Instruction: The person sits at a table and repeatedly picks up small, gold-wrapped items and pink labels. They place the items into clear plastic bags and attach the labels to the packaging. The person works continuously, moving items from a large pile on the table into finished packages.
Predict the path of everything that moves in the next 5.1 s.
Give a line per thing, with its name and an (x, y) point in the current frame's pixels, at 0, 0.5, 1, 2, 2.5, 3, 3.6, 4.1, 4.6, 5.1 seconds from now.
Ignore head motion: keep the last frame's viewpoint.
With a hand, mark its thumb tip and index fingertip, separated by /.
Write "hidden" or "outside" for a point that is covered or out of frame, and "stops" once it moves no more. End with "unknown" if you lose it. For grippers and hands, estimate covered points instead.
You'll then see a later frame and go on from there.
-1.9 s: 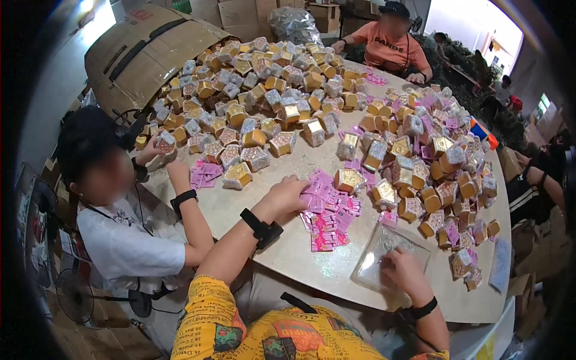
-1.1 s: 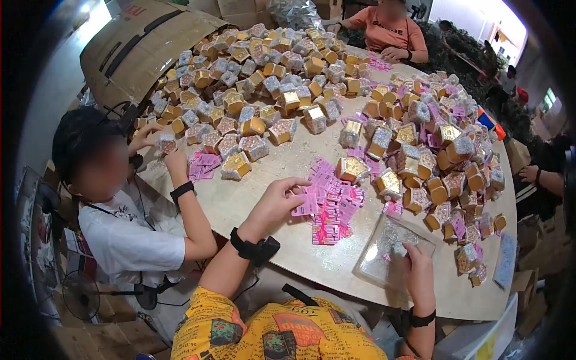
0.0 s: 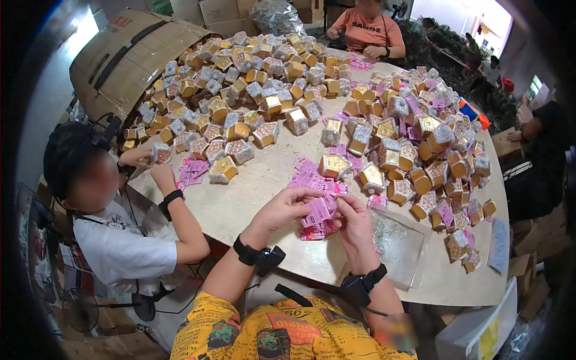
gold glitter house ornament: (222, 169) (222, 169) (222, 169) (222, 169) (222, 169) (222, 169) (222, 169) (235, 170) (271, 184) (287, 191)
pink paper label: (320, 210) (328, 213) (316, 220) (321, 235) (319, 233) (322, 232) (336, 229) (332, 245) (301, 223) (302, 213)
left hand: (314, 211)/(324, 194) (321, 208)/(323, 202) (306, 210)/(306, 207) (311, 226)/(314, 222) (308, 235)/(323, 226) (313, 245)/(316, 237) (278, 197)/(272, 187) (239, 174)/(234, 156) (254, 182)/(269, 173) (268, 183)/(281, 181)
right hand: (339, 200)/(338, 195) (338, 202)/(335, 196) (320, 210)/(315, 202) (326, 225)/(320, 220) (312, 237)/(309, 233) (325, 248)/(324, 238) (328, 248)/(327, 239) (337, 244)/(334, 239) (306, 227)/(304, 222) (307, 213)/(309, 208)

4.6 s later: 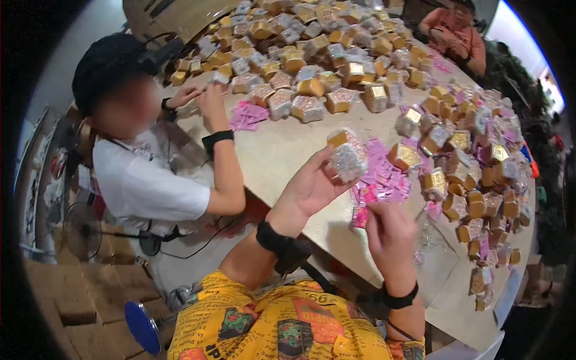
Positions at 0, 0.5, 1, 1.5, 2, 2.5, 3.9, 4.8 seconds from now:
gold glitter house ornament: (347, 156) (360, 168) (362, 171) (362, 174) (343, 170) (343, 163) (385, 187) (388, 183)
pink paper label: (369, 210) (371, 199) (372, 200) (370, 202) hidden hidden (391, 218) (390, 220)
left hand: (328, 147)/(344, 142) (341, 153)/(352, 155) (344, 155)/(354, 157) (342, 159)/(352, 160) (324, 154)/(339, 149) (326, 146)/(344, 154) (370, 173)/(379, 172) (375, 172)/(384, 174)
right hand: (372, 215)/(374, 210) (376, 199)/(380, 195) (378, 198)/(382, 194) (376, 199)/(379, 194) (365, 198)/(364, 190) (363, 201)/(366, 200) (400, 203)/(402, 205) (404, 206)/(407, 191)

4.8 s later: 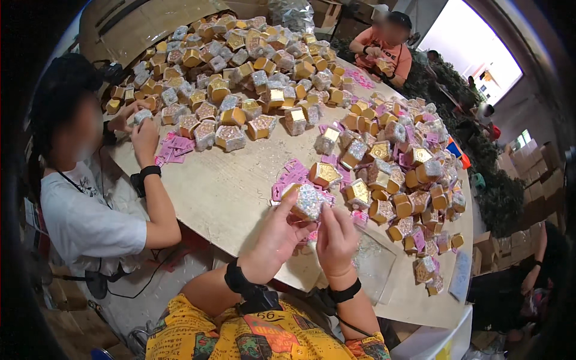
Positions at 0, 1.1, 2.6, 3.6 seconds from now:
left hand: (292, 193)/(302, 193) (288, 189)/(286, 183) (207, 334)/(212, 342) (195, 333)/(195, 332)
right hand: (325, 219)/(325, 205) (364, 261)/(366, 243) (331, 350)/(332, 349) (335, 351)/(335, 349)

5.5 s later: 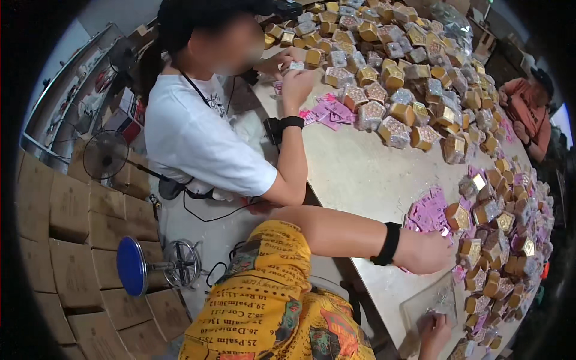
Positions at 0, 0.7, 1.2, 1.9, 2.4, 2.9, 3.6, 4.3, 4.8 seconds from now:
pink paper label: hidden (442, 245) (440, 255) (438, 270) (425, 279) (437, 281) (442, 287) (446, 292) (442, 289)
left hand: (427, 265)/(428, 256) (439, 243)/(444, 241) (438, 260)/(458, 252) (439, 272)/(441, 266) (434, 272)/(432, 271) (423, 295)/(430, 290) (425, 298)/(437, 296) (428, 291)/(424, 285) (437, 181)/(437, 174)
right hand: (433, 320)/(435, 316) (447, 318)/(451, 309) (454, 288)/(468, 274) (437, 272)/(451, 259) (432, 280)/(434, 276) (427, 294)/(423, 294) (432, 292)/(429, 290) (424, 301)/(431, 294) (432, 302)/(438, 295)

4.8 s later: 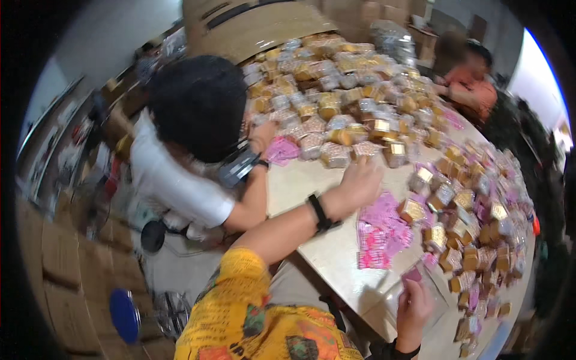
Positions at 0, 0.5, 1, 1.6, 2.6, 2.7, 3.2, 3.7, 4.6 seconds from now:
gold glitter house ornament: (335, 155) (310, 145) (355, 208) (313, 201) (375, 228) (370, 226) (381, 233) (381, 233) (380, 238)
pink paper label: (411, 276) (405, 283) (384, 249) hidden (397, 244) (429, 234) (404, 245) (401, 246) (395, 247)
left hand: (379, 185)/(378, 179) (345, 158)/(348, 152) (354, 221)/(357, 192) (310, 214)/(313, 185) (367, 244)/(379, 212) (364, 242)/(375, 210) (373, 249)/(387, 217) stops
right hand: (406, 291)/(408, 282) (406, 287)/(408, 280) (379, 257)/(381, 251) (500, 268)/(499, 262) (391, 250)/(395, 248) (434, 248)/(438, 241) (396, 260)/(400, 255) (392, 259)/(396, 257) (391, 260)/(394, 261)

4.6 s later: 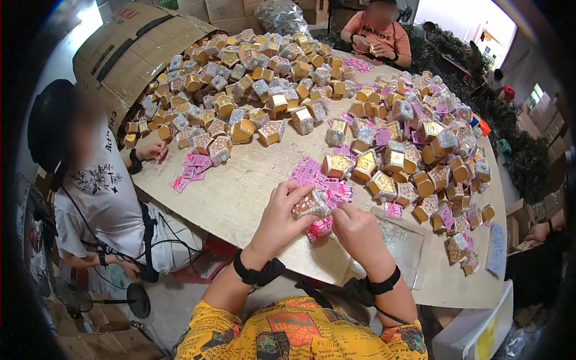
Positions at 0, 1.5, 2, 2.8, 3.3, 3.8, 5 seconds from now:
gold glitter house ornament: (311, 205) (324, 224) (332, 212) (356, 204) hidden hidden hidden
gold glitter house ornament: (337, 166) (337, 166) (337, 166) (337, 166) (337, 166) (336, 157) (351, 151)
left hand: (312, 219)/(312, 186) (324, 235)/(327, 202) (337, 222)/(332, 194) (325, 220)/(325, 200) (325, 183)/(324, 156) (327, 161)/(326, 153) (277, 133)/(274, 127)
right hand: (336, 221)/(339, 221) (345, 227)/(350, 229) (356, 213)/(357, 205) (364, 207)/(370, 182) (382, 252)/(385, 238) (389, 243)/(392, 243) (402, 238)/(404, 236)

